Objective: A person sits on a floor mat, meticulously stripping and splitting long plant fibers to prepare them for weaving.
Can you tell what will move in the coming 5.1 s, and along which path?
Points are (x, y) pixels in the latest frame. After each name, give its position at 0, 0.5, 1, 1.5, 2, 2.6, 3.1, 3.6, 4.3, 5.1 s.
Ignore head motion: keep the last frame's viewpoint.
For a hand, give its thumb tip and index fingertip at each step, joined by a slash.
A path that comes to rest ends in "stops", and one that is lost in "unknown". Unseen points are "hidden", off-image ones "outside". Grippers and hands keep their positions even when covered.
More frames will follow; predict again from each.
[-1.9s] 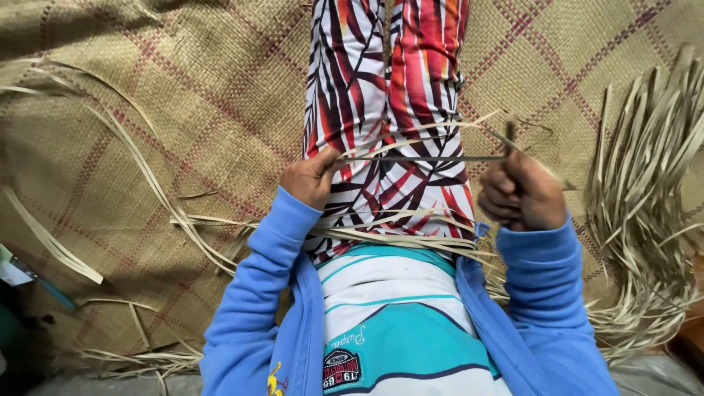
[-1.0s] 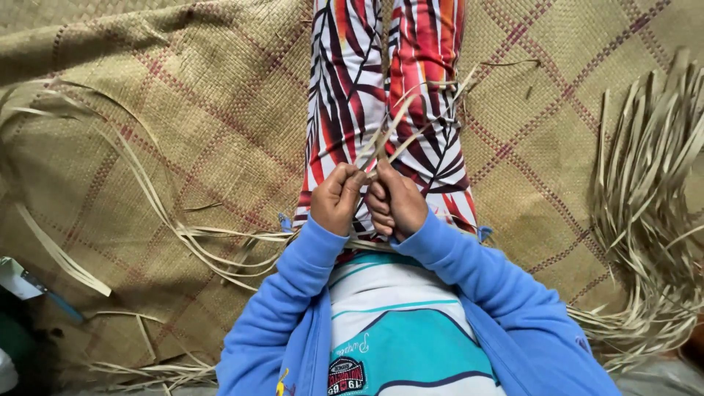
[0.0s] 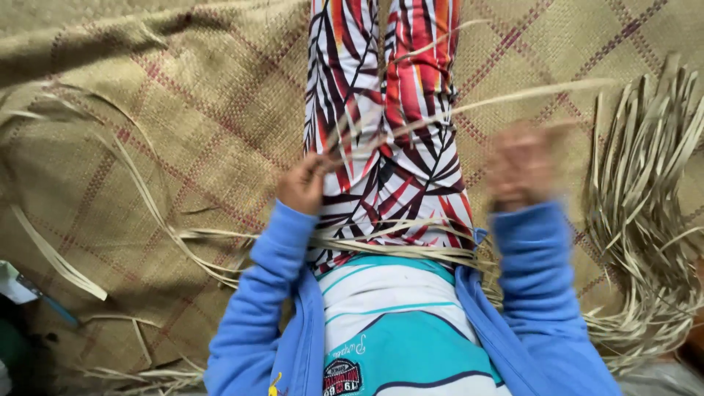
flat bamboo scraping stick: (508, 160) (386, 170) (593, 133) (446, 197) (399, 155) (393, 157) (512, 22) (375, 176) (364, 175) (496, 22)
small bunch of long pale fiber strips: (380, 140) (396, 141) (398, 141) (400, 144) (401, 186) (408, 190) (404, 183) (413, 184) (406, 181) (398, 193)
left hand: (326, 165)/(330, 166) (363, 175)/(364, 177) (328, 168)/(330, 170) (368, 173)/(367, 182) (383, 190)/(377, 196) (392, 196)/(377, 208) (365, 215)/(363, 226) (384, 211)/(368, 223) (370, 204)/(355, 215) (367, 229)/(356, 246)
right hand: (539, 128)/(514, 148) (393, 155)/(393, 187) (605, 114)/(586, 140) (434, 203)/(414, 187) (388, 163)/(398, 164) (378, 151)/(402, 163) (484, 22)/(522, 45) (360, 185)/(379, 189) (358, 182)/(384, 180) (478, 14)/(501, 45)

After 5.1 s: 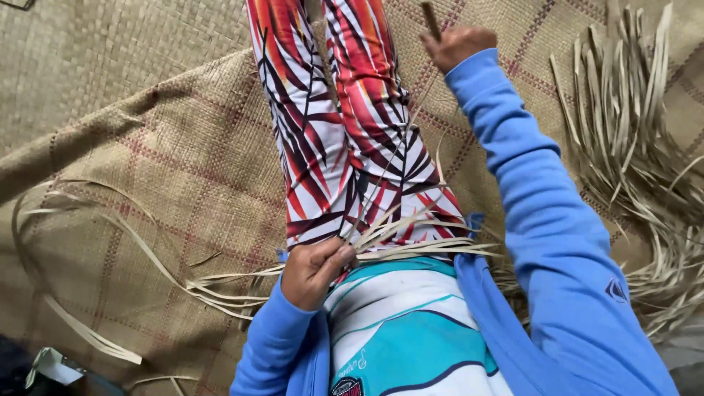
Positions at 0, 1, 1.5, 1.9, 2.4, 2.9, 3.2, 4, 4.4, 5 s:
flat bamboo scraping stick: (436, 31) (372, 85) (488, 2) (363, 169) (497, 128) (378, 193) (359, 196) (468, 48) (402, 196) (362, 223)
small bunch of long pale fiber strips: (380, 209) (374, 214) (381, 233) (374, 221) (389, 216) (377, 223) (375, 219) (373, 189) (360, 184) (369, 196)
left hand: (349, 251)/(344, 269) (364, 265)/(357, 280) (345, 283)/(348, 301) (352, 247)/(347, 262) (362, 257)/(363, 262) (372, 230)/(360, 245) (367, 235)/(353, 256) (343, 242)/(342, 257) (337, 221)/(347, 238) (349, 232)/(346, 250)
right hand: (417, 29)/(447, 50) (360, 85)/(389, 103) outside/(497, 28) (357, 157)/(370, 154) (494, 133)/(454, 135) (368, 211)/(384, 211) (341, 202)/(368, 199) (448, 34)/(450, 47) (405, 200)/(394, 210) (353, 219)/(371, 245)

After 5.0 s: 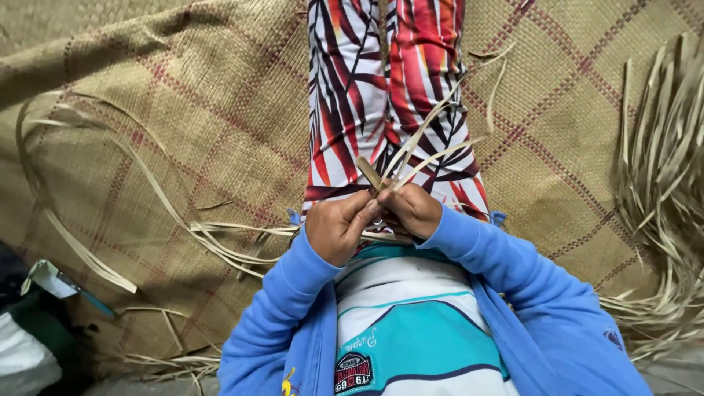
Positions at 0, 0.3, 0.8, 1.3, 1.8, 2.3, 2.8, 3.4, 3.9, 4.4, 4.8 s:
flat bamboo scraping stick: (387, 195) (386, 199) (435, 141) (475, 108) (519, 157) (370, 160) (432, 110) (395, 115) (471, 53) (599, 13) (397, 159)
small bunch of long pale fiber strips: (404, 167) (403, 168) (379, 179) (365, 148) (382, 130) (378, 169) (352, 164) (378, 144) (400, 151) (390, 148) (392, 180)
left hand: (378, 202)/(369, 220) (377, 203)/(368, 223) (320, 214)/(319, 228) (275, 184)/(279, 188) (349, 151)/(342, 162) (359, 188)/(347, 191) (288, 199)/(287, 201) (390, 148)/(383, 150) (386, 168)/(380, 177) (366, 174)/(365, 184) (389, 187)/(380, 195)
right hand: (379, 188)/(392, 219) (383, 179)/(396, 215) (446, 114)/(443, 162) (499, 89)/(474, 122) (503, 141)/(495, 158) (351, 152)/(362, 166) (411, 104)/(437, 122) (376, 117)/(402, 130) (458, 43)/(480, 81) outside/(604, 31) (373, 155)/(393, 161)

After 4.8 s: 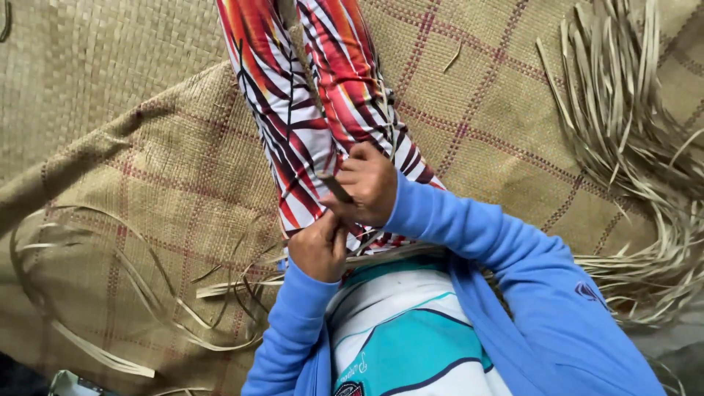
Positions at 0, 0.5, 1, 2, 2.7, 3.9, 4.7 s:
flat bamboo scraping stick: (343, 196) (376, 121) (359, 183) (456, 28) (346, 201) (372, 199) (392, 170)
small bunch of long pale fiber strips: (347, 215) (359, 208) (356, 213) (363, 214) (349, 222) (330, 199) (335, 203)
left hand: (348, 221)/(342, 231) (351, 230)/(347, 247) (359, 213)/(354, 228) (345, 241)/(348, 249) (343, 228)/(348, 239) (328, 219)/(338, 227) (313, 215)/(317, 224)
right hand: (318, 200)/(343, 197) (361, 105)/(352, 77) (335, 193)/(359, 193) (438, 20)/(460, 47) (324, 207)/(351, 218) (367, 198)/(375, 214) (397, 156)/(409, 191)

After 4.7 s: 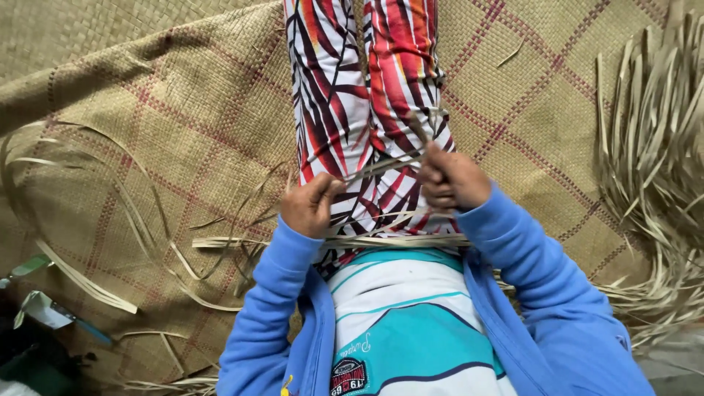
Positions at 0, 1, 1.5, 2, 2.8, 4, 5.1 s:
flat bamboo scraping stick: (429, 152) (384, 181) (386, 184) (389, 185) (410, 176) (597, 66) (374, 176)
small bunch of long pale fiber strips: (363, 174) (362, 182) (363, 177) (368, 183) (371, 179) (327, 169) (360, 202)
left hand: (337, 182)/(340, 192) (363, 192)/(359, 201) (350, 198)/(362, 190) (355, 197)/(368, 197) (358, 193)/(367, 194) (311, 187)/(310, 192) (350, 214)/(342, 221)
right hand: (438, 138)/(442, 177) (380, 179)/(386, 199) (378, 186)/(388, 203) (382, 187)/(394, 199) (399, 190)/(417, 180) (624, 46)/(588, 87) (352, 161)/(384, 185)

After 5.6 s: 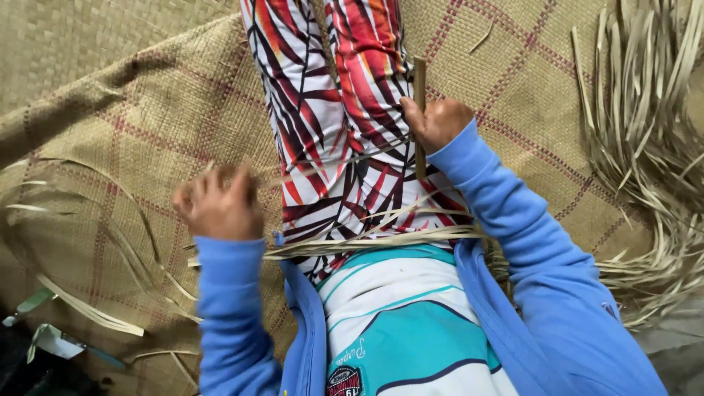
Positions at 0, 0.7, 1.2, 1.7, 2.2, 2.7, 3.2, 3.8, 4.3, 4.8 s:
flat bamboo scraping stick: (420, 118) (437, 114) (436, 149) (434, 147) (409, 159) (486, 96) (448, 134) (347, 174) (399, 154) (602, 249)
small bunch of long pale fiber strips: (319, 167) (336, 185) (338, 191) (339, 189) (347, 184) (346, 163) (317, 160) (332, 173) (324, 160) (272, 152)
left hand: (257, 175)/(255, 175) (384, 174)/(381, 180) (379, 173)/(383, 182) (379, 179)/(382, 184) (386, 174)/(389, 177) (327, 179)/(324, 178) (309, 173)/(315, 177) (323, 183)/(329, 188) (295, 165)/(297, 171) (258, 158)/(256, 163)
right hand: (402, 105)/(427, 132) (424, 100)/(442, 121) (409, 156)/(412, 149) (421, 145)/(421, 140) (410, 163)/(409, 155) (482, 88)/(476, 103) (444, 131)/(438, 139) (346, 164)/(354, 192) (403, 139)/(408, 174) (496, 181)/(474, 212)

